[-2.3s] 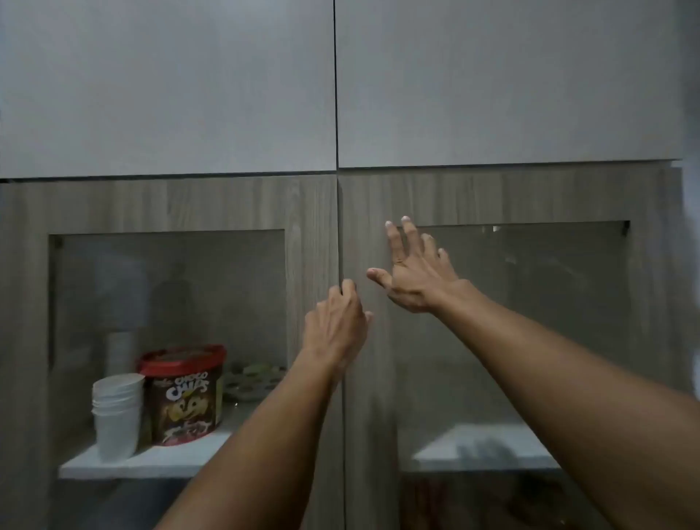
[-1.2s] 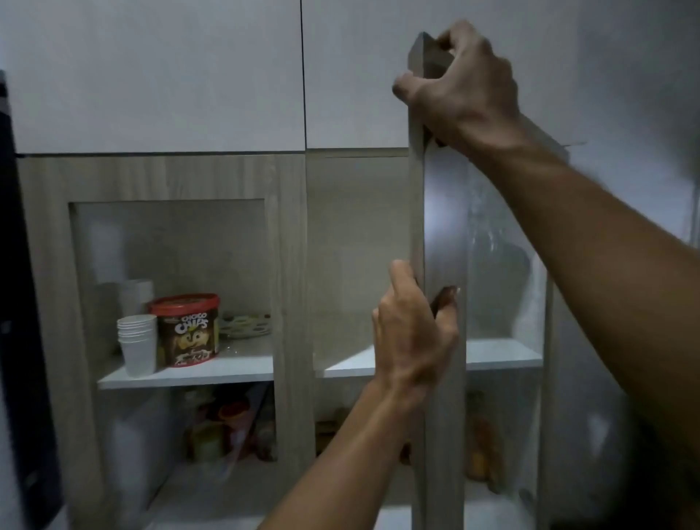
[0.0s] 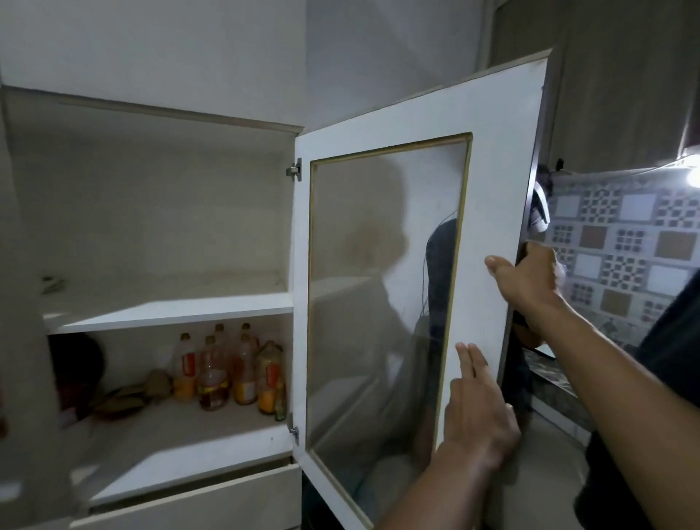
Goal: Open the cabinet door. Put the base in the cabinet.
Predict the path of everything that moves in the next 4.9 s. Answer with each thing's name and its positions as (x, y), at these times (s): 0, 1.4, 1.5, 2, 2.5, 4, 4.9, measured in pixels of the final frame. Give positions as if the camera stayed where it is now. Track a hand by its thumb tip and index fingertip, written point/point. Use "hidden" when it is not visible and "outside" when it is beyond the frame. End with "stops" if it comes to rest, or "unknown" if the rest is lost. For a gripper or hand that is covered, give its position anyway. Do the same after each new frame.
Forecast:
glass-paneled cabinet door: (394, 317) hidden hidden hidden hidden (382, 273) (382, 273)
round black kettle base: hidden outside outside outside outside outside (145, 284)
round black kettle base: hidden outside outside outside outside (18, 307) (211, 288)
left hand: (513, 402)/(472, 336) outside outside outside outside outside (166, 309)/(151, 283)
right hand: (481, 252)/(501, 257) outside outside outside outside outside/(51, 295) (196, 303)/(223, 284)

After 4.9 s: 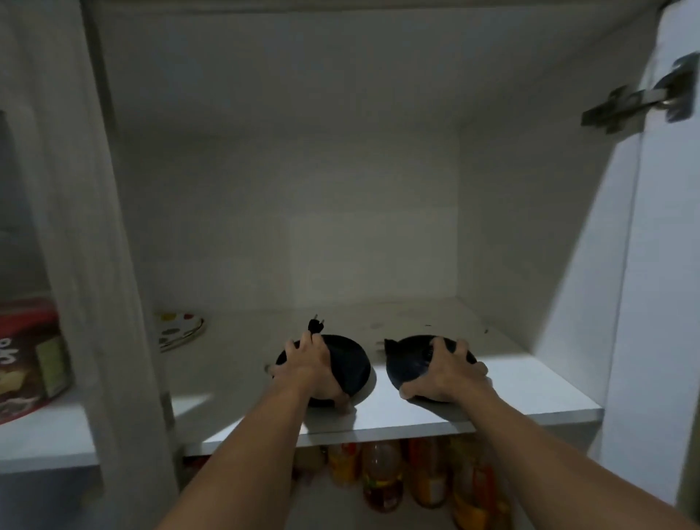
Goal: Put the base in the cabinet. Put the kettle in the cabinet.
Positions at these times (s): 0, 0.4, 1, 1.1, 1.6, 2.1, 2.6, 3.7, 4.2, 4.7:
round black kettle base: (430, 366) (409, 348) (418, 361) stops
steel electric kettle: hidden hidden hidden hidden hidden hidden hidden (236, 428) (322, 285) (318, 293)
steel electric kettle: hidden hidden hidden hidden hidden hidden hidden (509, 378) (457, 279) (411, 289)
left hand: (357, 409)/(321, 348) (356, 381)/(324, 331) (280, 524)/(215, 470) outside unknown
right hand: (403, 394)/(432, 347) (385, 368)/(415, 336) (321, 467)/(345, 415) outside/(283, 522) unknown

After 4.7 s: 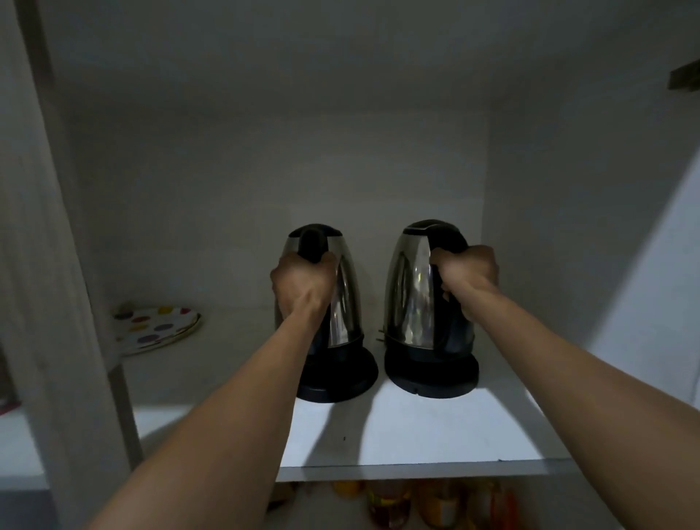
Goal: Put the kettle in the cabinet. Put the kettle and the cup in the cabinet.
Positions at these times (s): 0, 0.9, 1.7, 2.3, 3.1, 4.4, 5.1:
round black kettle base: (337, 378) (337, 378) (331, 356) (348, 316) (343, 362) hidden hidden
round black kettle base: (431, 374) (431, 374) (407, 359) (400, 317) (421, 357) hidden hidden
steel electric kettle: (318, 295) (325, 307) (322, 293) (339, 273) stops
steel electric kettle: (429, 293) (432, 310) (414, 294) (405, 269) stops
left hand: (324, 251)/(317, 270) (319, 278)/(313, 285) (340, 341)/(327, 333) (349, 308)/(335, 303) (103, 514)/(78, 495) unknown
right hand: (433, 254)/(438, 267) (435, 280)/(439, 288) (404, 336)/(430, 336) (396, 303)/(420, 302) (267, 425)/(270, 425) unknown

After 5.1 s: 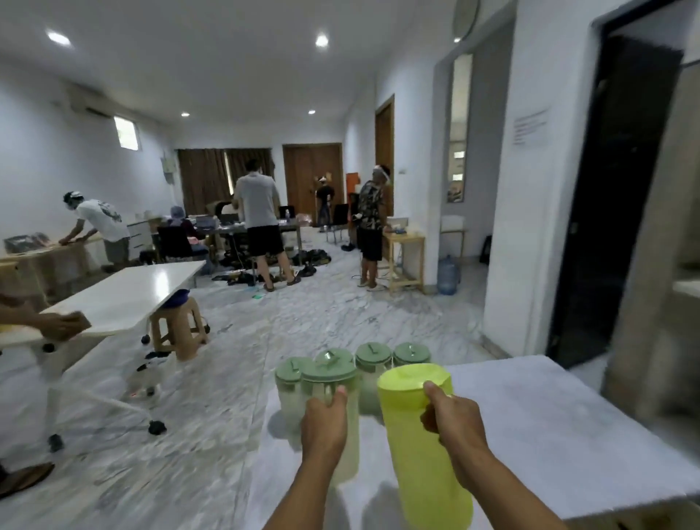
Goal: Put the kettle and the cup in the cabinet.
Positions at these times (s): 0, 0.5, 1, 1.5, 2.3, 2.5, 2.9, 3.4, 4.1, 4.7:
lime-yellow plastic pitcher: (424, 446) outside hidden outside outside outside stops
clear jug with green lid: (330, 410) outside outside outside outside outside stops
left hand: (341, 384)/(337, 408) outside outside outside outside outside outside outside (301, 356)/(290, 359) (305, 386)/(301, 395)
right hand: (423, 386)/(421, 419) outside unknown

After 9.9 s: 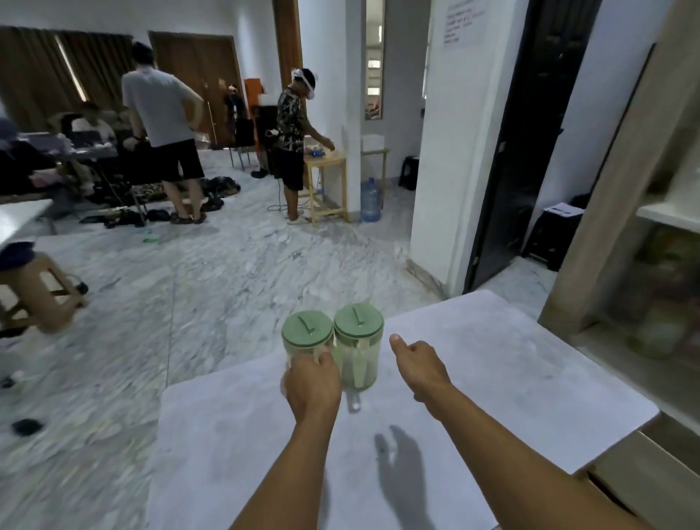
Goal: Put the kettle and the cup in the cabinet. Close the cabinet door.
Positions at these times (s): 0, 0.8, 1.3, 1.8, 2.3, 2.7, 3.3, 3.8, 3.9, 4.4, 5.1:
clear jug with green lid: (308, 352) (322, 353) (574, 306) hidden hidden outside outside outside outside outside hidden
clear jug with green lid: (359, 345) (371, 360) (689, 365) hidden hidden hidden hidden hidden hidden hidden hidden
left hand: (317, 348)/(318, 366) (330, 347)/(336, 360) (590, 293)/(602, 329) unknown
right hand: (395, 330)/(400, 359) (374, 342)/(367, 359) outside unknown

